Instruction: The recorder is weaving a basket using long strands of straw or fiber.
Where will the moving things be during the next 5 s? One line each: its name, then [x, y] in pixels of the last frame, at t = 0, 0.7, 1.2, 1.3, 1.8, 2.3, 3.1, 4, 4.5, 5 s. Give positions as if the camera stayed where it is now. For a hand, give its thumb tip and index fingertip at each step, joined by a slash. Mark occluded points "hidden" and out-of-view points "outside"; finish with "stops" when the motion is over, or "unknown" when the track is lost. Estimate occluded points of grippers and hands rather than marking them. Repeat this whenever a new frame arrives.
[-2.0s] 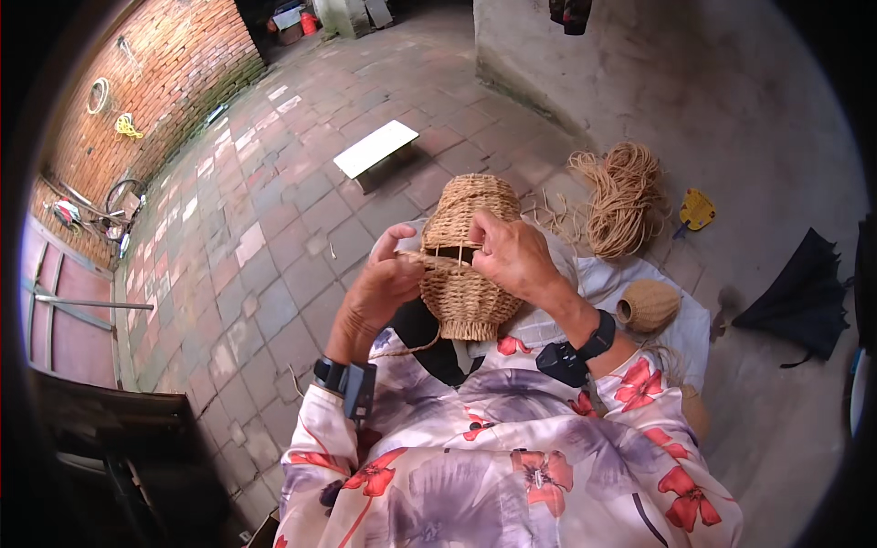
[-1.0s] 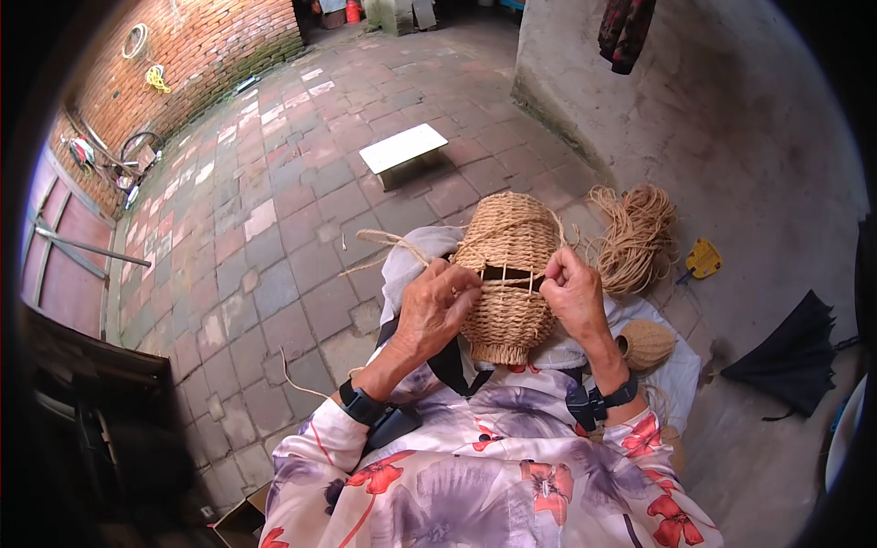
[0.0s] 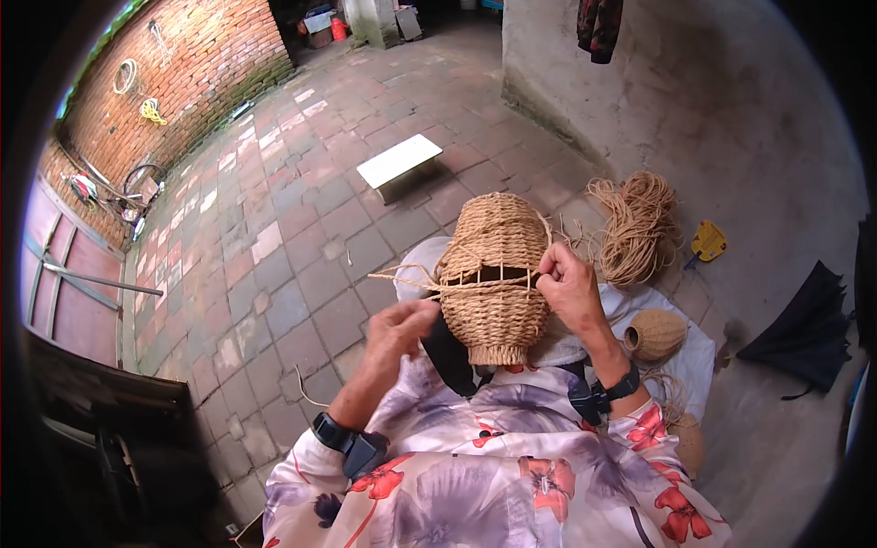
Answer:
straw weaving strand: [422, 288] [440, 239] [456, 228] [453, 224] [461, 228] [387, 287] [459, 287] [436, 296] [357, 283] [456, 286]
left hand: [430, 309]/[435, 310] [466, 283]/[470, 273] [464, 282]/[455, 232] [463, 281]/[450, 238] [455, 288]/[429, 266] [311, 281]/[310, 259] [442, 293]/[440, 289] [419, 281]/[417, 278] [302, 306]/[299, 300] [454, 302]/[446, 295]
right hand: [544, 276]/[546, 271] [533, 281]/[535, 274] [528, 280]/[527, 273] [527, 278]/[526, 271] [529, 276]/[535, 268] [542, 274]/[548, 265] [544, 281]/[551, 272] [546, 281]/[552, 273] [539, 264]/[548, 259] [517, 258]/[519, 249]

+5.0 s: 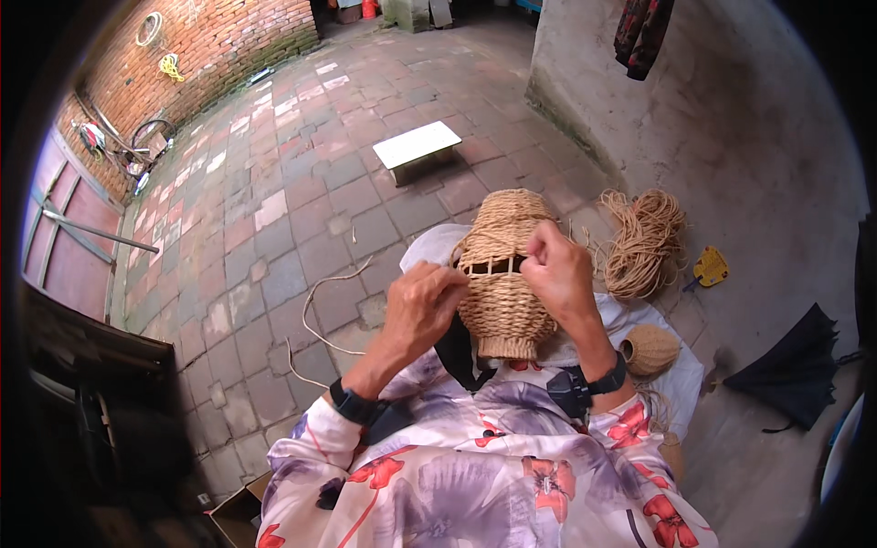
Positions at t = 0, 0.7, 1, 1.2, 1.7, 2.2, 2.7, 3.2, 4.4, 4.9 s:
woven straw basket: [507, 274] [524, 281] [524, 284] [515, 287] [515, 279] [507, 279] [506, 287] [522, 289] [537, 296] [508, 301]
straw weaving strand: [470, 275] [455, 295] [446, 255] [442, 276] [444, 251] [436, 265] [442, 280] [408, 304] [511, 308] [388, 285]
left hand: [466, 292]/[458, 283] [446, 274]/[453, 270] [480, 293]/[470, 298] [469, 303]/[461, 315] [478, 279]/[476, 289] [422, 259]/[423, 268] [427, 303]/[430, 310] [376, 288]/[390, 277] [496, 297]/[495, 272] [332, 273]/[328, 252]
right hand: [534, 256]/[538, 247] [571, 289]/[576, 285] [563, 293]/[567, 286] [552, 297]/[556, 291] [551, 292]/[568, 289] [542, 292]/[566, 284] [483, 218]/[492, 199] [526, 219]/[535, 200] [538, 202]/[545, 197] [512, 211]/[517, 208]

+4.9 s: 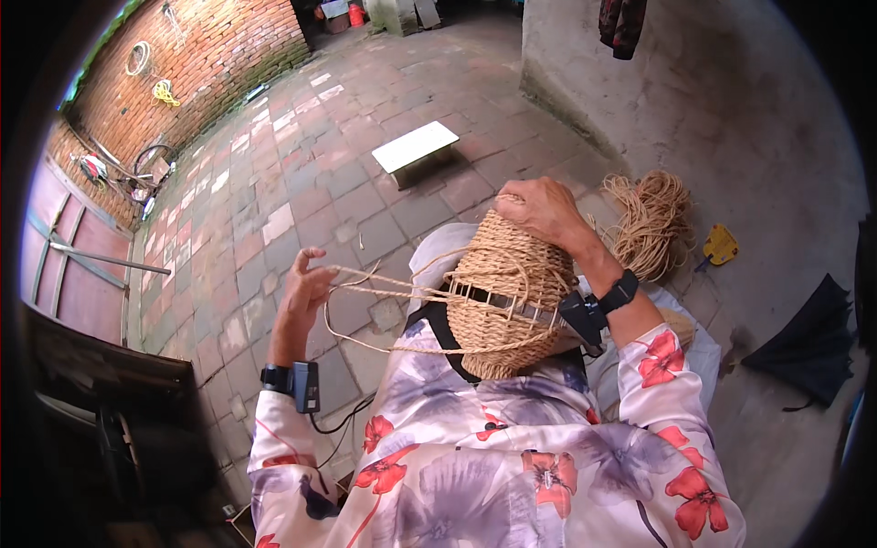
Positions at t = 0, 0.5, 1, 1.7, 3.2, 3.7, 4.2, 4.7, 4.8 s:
woven straw basket: [508, 293] [517, 288] [520, 289] [518, 292] [515, 297] [512, 298] [527, 297] stops
straw weaving strand: [391, 285] [500, 265] [438, 276] [549, 315] [377, 260] [440, 276] [514, 293] [483, 341] [529, 330]
left hand: [335, 276]/[331, 256] [461, 296]/[470, 286] [377, 263]/[368, 263] [453, 300]/[460, 290] [352, 263]/[352, 270] [412, 283]/[416, 291] [464, 302]/[464, 302] [474, 308]/[471, 308] [485, 310]/[479, 320]
right hand: [506, 203]/[513, 200] [516, 202]/[520, 200] [513, 207]/[520, 203] [514, 207]/[519, 201] [505, 205]/[515, 199] [506, 207]/[511, 204] [537, 216]/[540, 200] [533, 208]/[542, 199] [528, 200]/[538, 196]

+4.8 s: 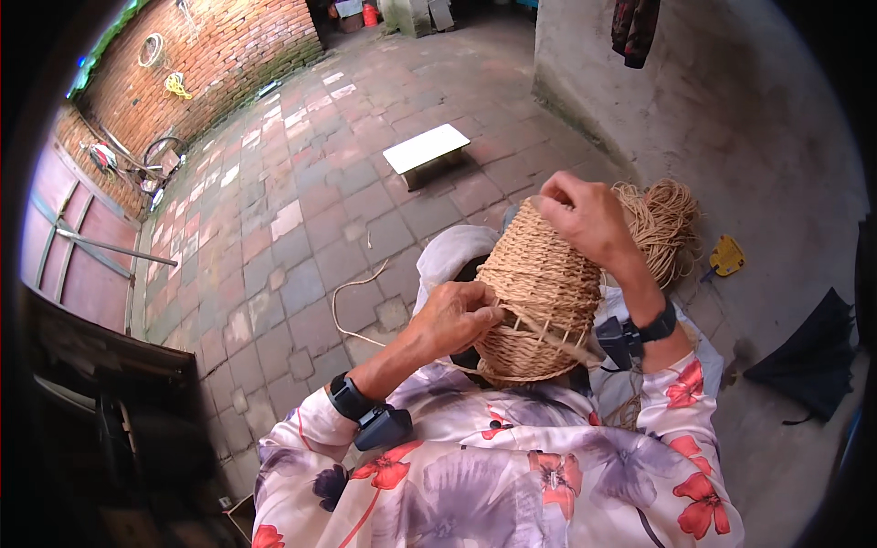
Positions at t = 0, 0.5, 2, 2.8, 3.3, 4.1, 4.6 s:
straw weaving strand: [537, 330] [454, 293] [437, 327] [396, 313] [547, 276] [448, 264] [467, 254]
left hand: [494, 310]/[487, 319] [435, 277]/[436, 284] [406, 330]/[412, 323] [319, 264]/[328, 265] [492, 308]/[489, 306] [406, 253]/[399, 238] [476, 288]/[478, 291]
right hand: [539, 201]/[548, 198] [534, 208]/[538, 201] [549, 208]/[551, 203] [550, 210]/[553, 204] [542, 209]/[546, 205] [553, 212]/[556, 204] [562, 214]/[564, 205]

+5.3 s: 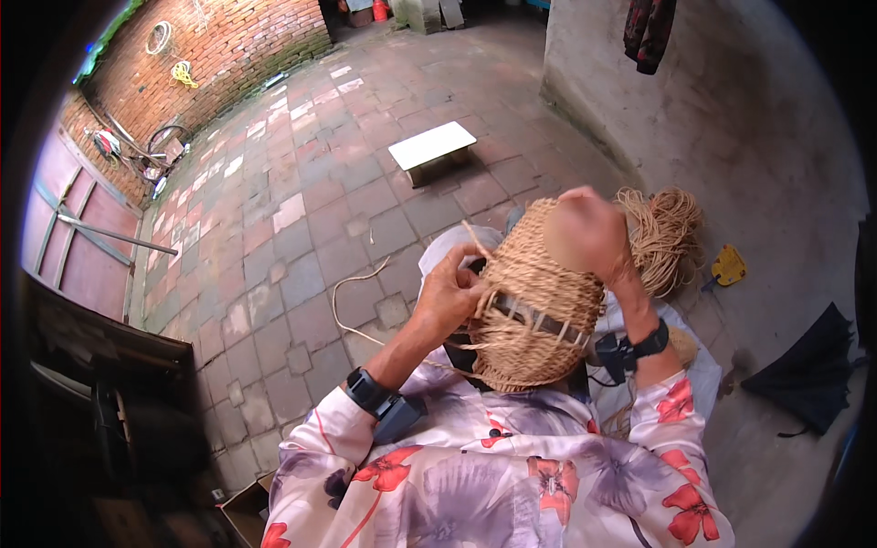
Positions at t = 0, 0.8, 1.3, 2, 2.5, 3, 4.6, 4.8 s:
woven straw basket: [536, 297] [514, 295] [516, 298] [512, 299] [510, 304] [514, 305] [523, 303] [522, 303]
straw weaving strand: [477, 242] [389, 271] [456, 287] [473, 299] [390, 290] [437, 295] [446, 277] [444, 289]
left hand: [490, 285]/[485, 256] [316, 240]/[317, 223] [412, 277]/[409, 281] [429, 304]/[431, 302] [288, 272]/[287, 284] [326, 287]/[326, 264] [401, 263]/[414, 264] [426, 290]/[443, 300]
right hand: [563, 211]/[567, 203] [530, 207]/[541, 205] [520, 216]/[530, 210] [512, 217]/[524, 212] [519, 220]/[527, 213] [518, 218]/[526, 213] [544, 223]/[551, 211] [543, 224]/[550, 211]

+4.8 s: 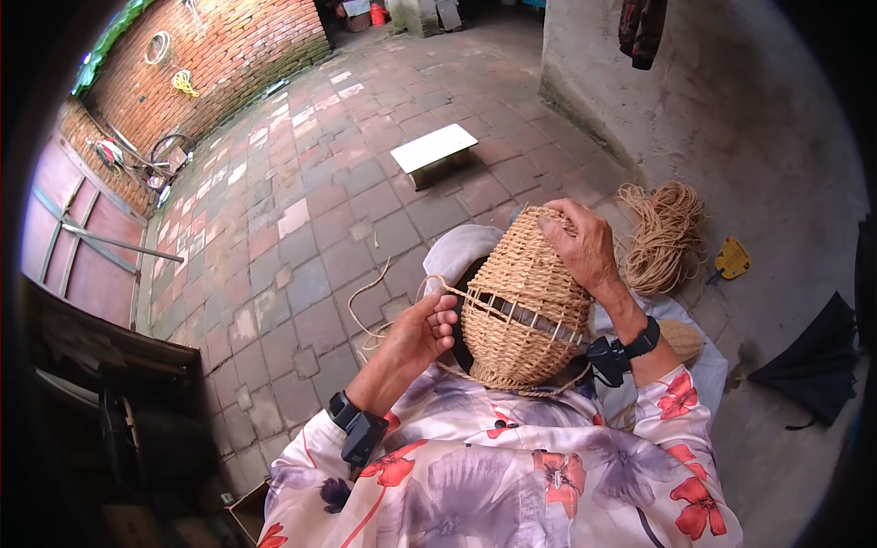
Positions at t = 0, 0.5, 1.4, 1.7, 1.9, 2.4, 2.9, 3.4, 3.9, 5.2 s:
straw weaving strand: [449, 288] [434, 280] [461, 321] [443, 331] [438, 283] [475, 269] [496, 298] [433, 298] [491, 309] [420, 304]
left hand: [432, 290]/[449, 299] [457, 292]/[457, 299] [499, 303]/[490, 309] [460, 284]/[450, 287] [408, 266]/[401, 271] [467, 284]/[468, 290] [480, 299]/[473, 300] [398, 291]/[387, 287] [455, 305]/[452, 300] [349, 285]/[351, 277]
right hand: [545, 222]/[551, 209] [545, 224]/[552, 206] [531, 202]/[539, 195] [523, 212]/[532, 203] [530, 213]/[538, 205] [534, 218]/[542, 204] [535, 216]/[541, 202] [509, 216]/[518, 213] [520, 217]/[529, 214] [528, 217]/[533, 212]

